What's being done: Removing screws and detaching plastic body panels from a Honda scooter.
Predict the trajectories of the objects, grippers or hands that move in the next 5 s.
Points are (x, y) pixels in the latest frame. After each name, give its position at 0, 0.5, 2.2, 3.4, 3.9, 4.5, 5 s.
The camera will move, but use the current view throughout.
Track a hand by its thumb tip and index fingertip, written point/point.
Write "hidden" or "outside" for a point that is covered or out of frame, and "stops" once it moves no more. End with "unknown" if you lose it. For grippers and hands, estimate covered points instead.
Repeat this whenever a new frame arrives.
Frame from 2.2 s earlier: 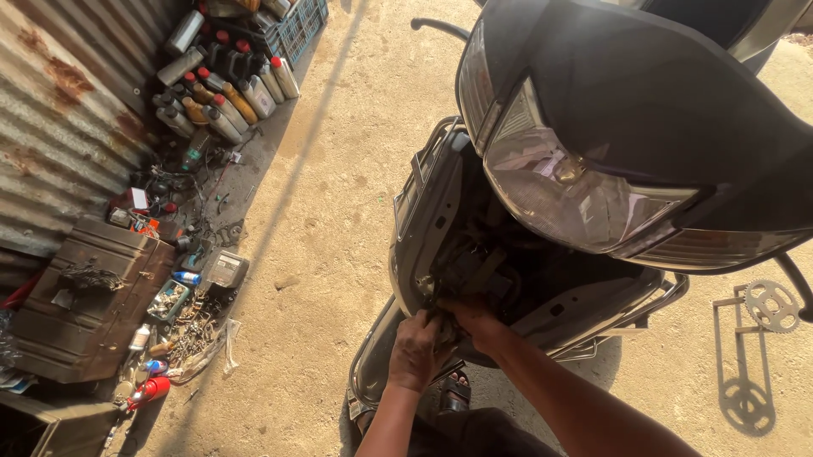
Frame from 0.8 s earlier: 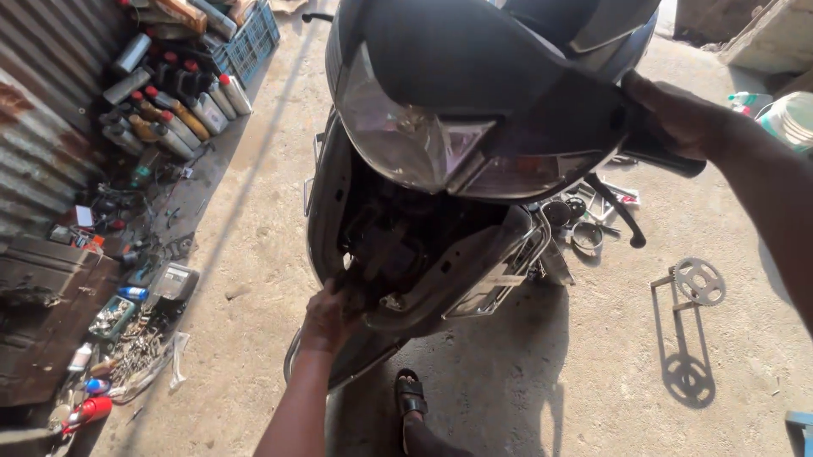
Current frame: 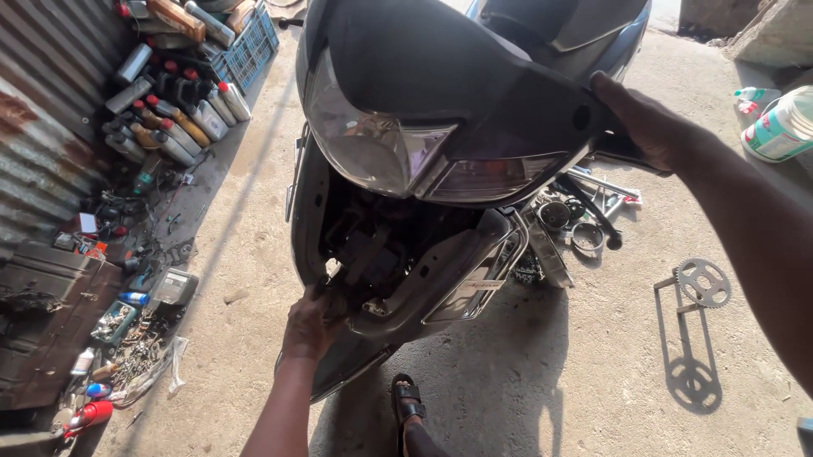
black scooter handlebar with headlight: (438, 89) (438, 99) (480, 166) hidden (470, 144) (469, 129) (469, 126)
round black horn with metal bracket: (333, 300) (334, 300) (343, 331) stops
left hand: (343, 320)/(337, 292) (345, 318)/(336, 290) (353, 337)/(348, 314) (360, 343)/(338, 317) (361, 340)/(343, 314) stops
right hand: (602, 75)/(577, 113) (595, 81)/(566, 119) (508, 118)/(496, 124) unknown

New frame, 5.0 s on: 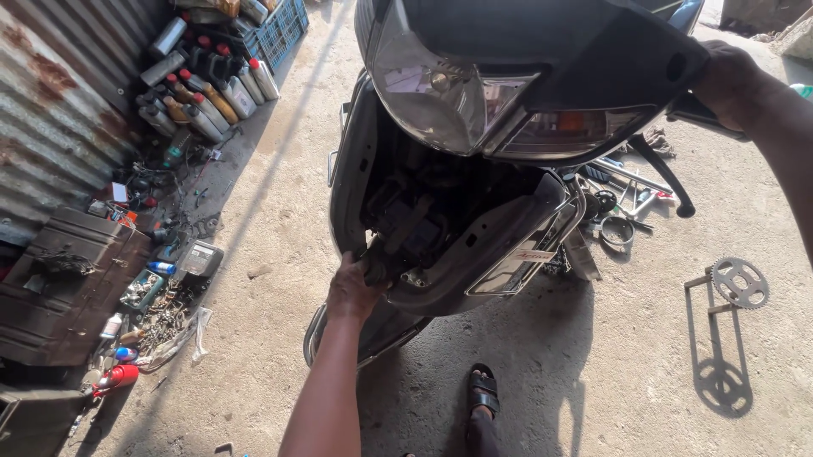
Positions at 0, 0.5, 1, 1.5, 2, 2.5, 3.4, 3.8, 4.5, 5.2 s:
round black horn with metal bracket: (376, 268) (377, 272) (379, 272) (379, 272) (380, 271) (380, 272) (382, 273) (381, 273) (379, 268) (341, 293)
left hand: (392, 283)/(378, 258) (386, 294)/(377, 267) (391, 289)/(371, 255) (389, 291)/(377, 264) (389, 289)/(376, 270) (389, 290)/(377, 274) (390, 290)/(380, 267) (390, 291)/(379, 267) (388, 286)/(374, 267) (327, 285)/(342, 286)
right hand: (665, 56)/(656, 67) (667, 55)/(658, 66) (669, 50)/(657, 60) (668, 53)/(659, 62) (663, 54)/(657, 65) (663, 53)/(657, 66) (661, 56)/(658, 65) (662, 61)/(660, 65) (664, 58)/(665, 70) (644, 6)/(628, 9)

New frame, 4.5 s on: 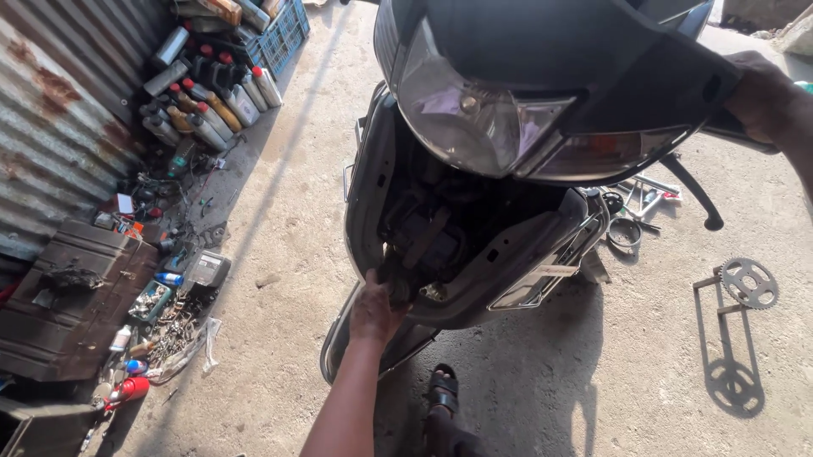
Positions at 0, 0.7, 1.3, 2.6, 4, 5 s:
black scooter handlebar with headlight: (540, 79) (532, 67) hidden hidden (523, 105) (523, 105)
round black horn with metal bracket: (398, 291) (359, 316) (235, 401) hidden hidden hidden
left hand: (408, 310)/(393, 290) (343, 308)/(358, 309) (241, 387)/(244, 388) (296, 317)/(300, 321) (389, 299)/(387, 296) (379, 294)/(389, 291)
right hand: (691, 73)/(691, 85) (682, 29)/(662, 29) (214, 214)/(210, 184) unknown

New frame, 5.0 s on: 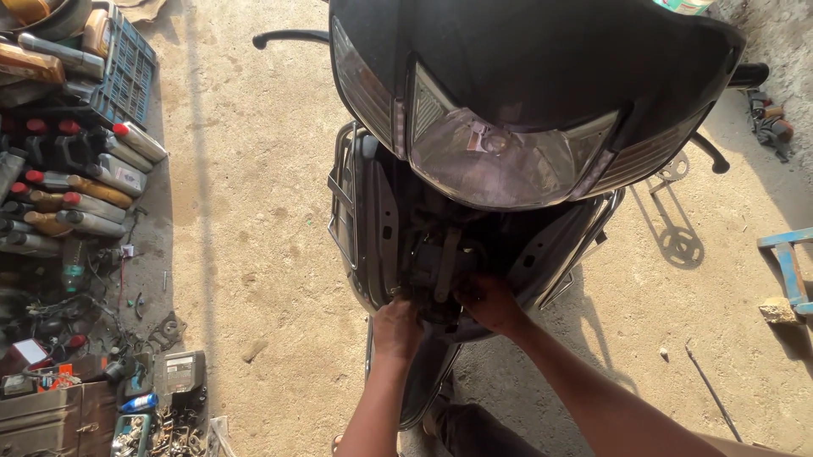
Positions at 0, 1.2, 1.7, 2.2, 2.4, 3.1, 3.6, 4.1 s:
left hand: (411, 310)/(420, 303) (438, 309)/(439, 304) (434, 305)/(438, 298) (431, 307)/(438, 299) (432, 306)/(437, 300) (441, 308)/(438, 300) (431, 316)/(435, 299) (432, 311)/(434, 302)
right hand: (455, 295)/(454, 289) (451, 314)/(447, 304) (459, 307)/(450, 309) (458, 309)/(446, 309) (457, 308)/(446, 307) (451, 306)/(447, 308) (455, 306)/(448, 308) (447, 311)/(443, 306)

